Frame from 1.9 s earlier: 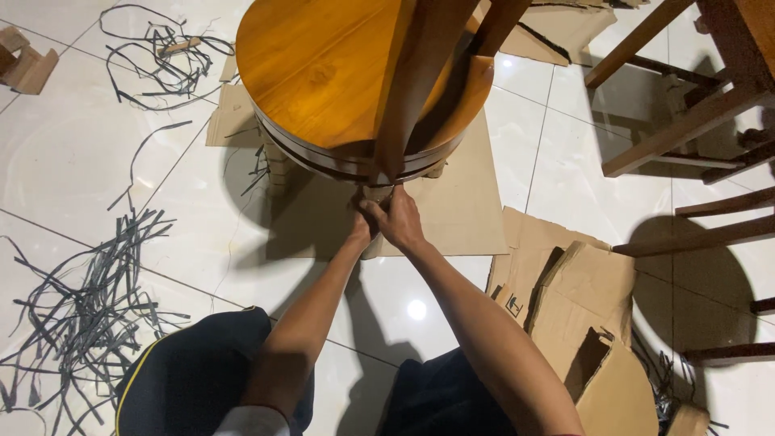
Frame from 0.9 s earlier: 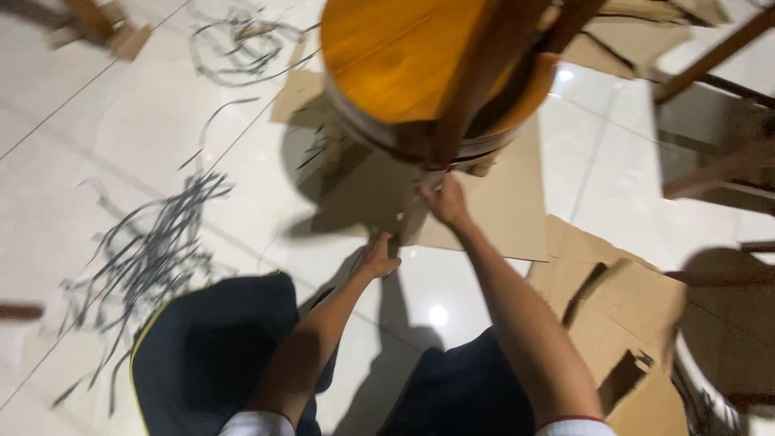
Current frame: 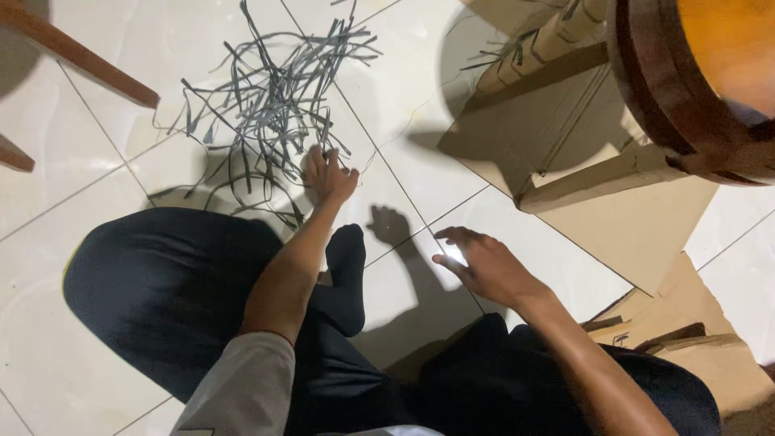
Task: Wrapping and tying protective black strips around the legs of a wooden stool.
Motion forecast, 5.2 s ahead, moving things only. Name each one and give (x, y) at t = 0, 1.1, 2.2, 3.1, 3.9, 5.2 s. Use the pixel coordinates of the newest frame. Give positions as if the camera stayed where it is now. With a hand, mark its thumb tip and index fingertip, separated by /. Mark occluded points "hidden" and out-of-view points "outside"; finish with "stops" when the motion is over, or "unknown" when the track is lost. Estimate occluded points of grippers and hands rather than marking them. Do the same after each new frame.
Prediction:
black tying strip: hidden hidden (571, 271) (646, 252) (597, 171) (615, 183)
left hand: (355, 171)/(334, 151) (346, 150)/(330, 136) (530, 288)/(549, 286) (606, 182)/(590, 138) (562, 178)/(544, 182) (608, 175)/(601, 174)
right hand: (444, 259)/(440, 241) (456, 278)/(457, 256) (625, 229)/(614, 215) (640, 258)/(638, 252) (616, 180)/(633, 161) (627, 201)/(618, 200)

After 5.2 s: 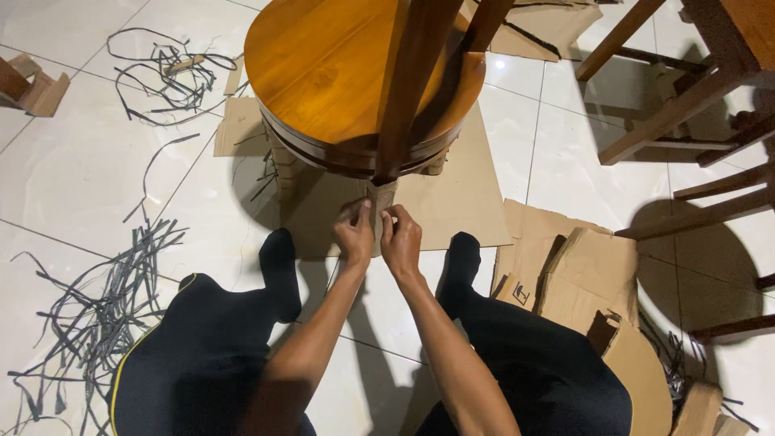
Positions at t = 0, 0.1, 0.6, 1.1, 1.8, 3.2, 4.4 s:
black tying strip: (375, 206) (375, 210) (372, 215) (384, 224) (370, 214) (376, 205) (374, 204)
left hand: (370, 203)/(368, 204) (370, 208)/(371, 208) (369, 223)/(372, 224) (384, 235)/(383, 240) (356, 213)/(367, 235) (378, 218)/(380, 214) (349, 211)/(339, 212)
right hand: (386, 213)/(383, 215) (382, 216)/(379, 217) (377, 214)/(372, 215) (382, 210)/(379, 213) (381, 214)/(383, 208) (384, 210)/(382, 215) (408, 203)/(403, 202)

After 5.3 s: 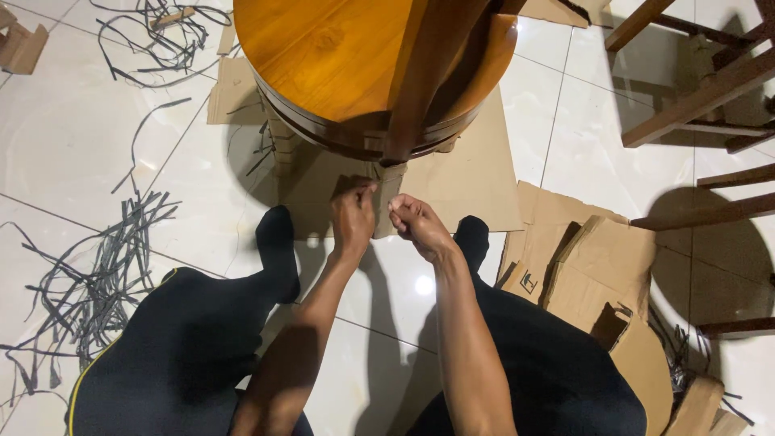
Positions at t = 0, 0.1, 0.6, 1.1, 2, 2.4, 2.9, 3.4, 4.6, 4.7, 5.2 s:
left hand: (372, 181)/(374, 192) (368, 179)/(371, 189) (376, 169)/(369, 189) (381, 179)/(378, 188) (389, 180)/(385, 186) (385, 182)/(386, 185) (387, 185)/(383, 184) (384, 183)/(383, 190) (376, 183)/(380, 189) (378, 182)/(380, 187) (366, 184)/(376, 185)
right hand: (395, 204)/(391, 204) (400, 200)/(398, 197) (412, 185)/(408, 182) (413, 185)/(410, 183) (397, 203)/(391, 204) (389, 202)/(387, 201) (391, 183)/(392, 182) (387, 182)/(385, 181) (384, 183)/(383, 188) (385, 182)/(382, 187) (401, 179)/(395, 185)

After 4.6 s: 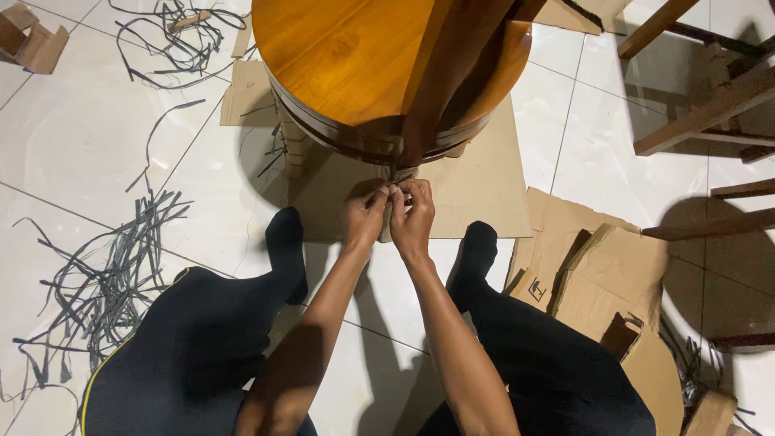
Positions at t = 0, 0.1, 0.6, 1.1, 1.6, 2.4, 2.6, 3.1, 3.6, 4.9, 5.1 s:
black tying strip: hidden hidden hidden hidden hidden hidden hidden (171, 308) (152, 252) (459, 187) (434, 171)
left hand: (386, 186)/(389, 191) (388, 184)/(390, 189) (375, 187)/(386, 188) (376, 196)/(376, 193) (300, 249)/(298, 245) (211, 295)/(189, 293) (202, 297)/(184, 299) (200, 289)/(179, 292) (161, 261)/(133, 244) (409, 190)/(383, 177) (416, 192)/(393, 189)
right hand: (394, 186)/(393, 190) (396, 185)/(392, 190) (411, 182)/(405, 188) (405, 198)/(399, 201) (310, 266)/(308, 261) (283, 315)/(281, 311) (285, 311)/(282, 308) (289, 312)/(286, 307) (291, 304)/(286, 302) (459, 191)/(457, 184) (437, 180)/(431, 170)

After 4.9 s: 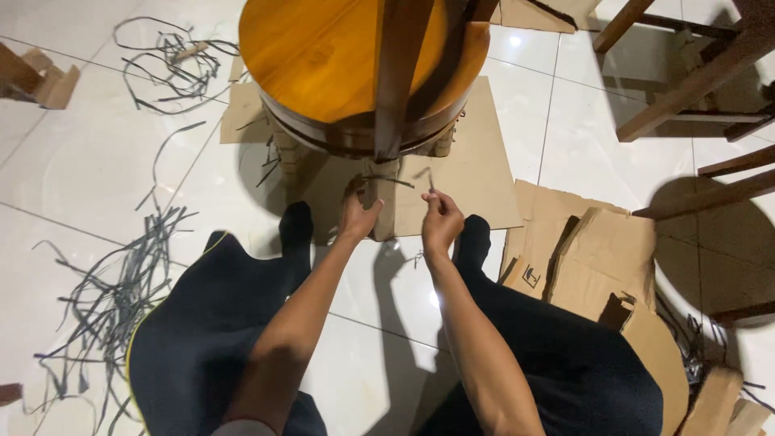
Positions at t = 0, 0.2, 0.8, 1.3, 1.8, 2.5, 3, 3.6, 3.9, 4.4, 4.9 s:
black tying strip: (431, 190) (406, 176) (378, 198) (369, 200) (372, 213) (378, 219) (380, 222) (380, 218) (382, 216) (381, 204) (376, 207)
left hand: (384, 195)/(360, 185) (391, 197)/(372, 196) (369, 187)/(372, 184) (354, 180)/(349, 185) (365, 207)/(365, 204) (386, 234)/(387, 231) (375, 217)/(368, 211) (382, 200)/(384, 212) (384, 197)/(380, 211) (377, 201)/(379, 207) (373, 202)/(377, 204)
right hand: (432, 193)/(429, 187) (409, 184)/(403, 175) (372, 197)/(380, 175) (373, 196)/(388, 178) (381, 206)/(377, 208) (380, 205)/(376, 207) (379, 206)/(376, 207) (379, 209)/(377, 215) (381, 203)/(377, 211) (383, 201)/(386, 205) (379, 208)/(380, 210)

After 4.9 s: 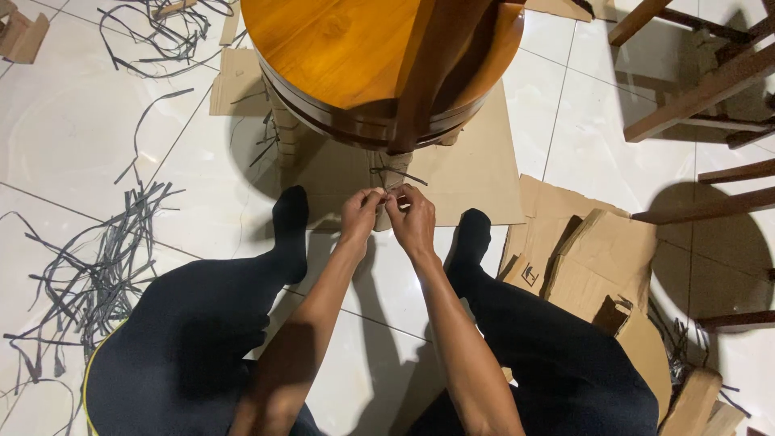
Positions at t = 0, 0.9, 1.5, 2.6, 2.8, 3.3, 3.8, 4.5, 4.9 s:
black tying strip: (385, 197) (378, 213) (379, 210) (388, 195) (387, 194) (383, 193) (385, 195) (380, 185) (387, 182)
left hand: (382, 192)/(385, 194) (372, 198)/(373, 198) (370, 185)/(374, 195) (378, 196)/(372, 199) (373, 195)/(367, 193) (381, 199)/(376, 188) (362, 178)/(359, 207) (356, 187)/(347, 197) (336, 178)/(325, 178)
right hand: (389, 200)/(390, 202) (389, 211)/(384, 218) (385, 214)/(385, 216) (398, 196)/(400, 195) (401, 195)/(399, 194) (389, 192)/(388, 193) (422, 196)/(412, 196) (433, 186)/(427, 187) (434, 183)/(427, 183)

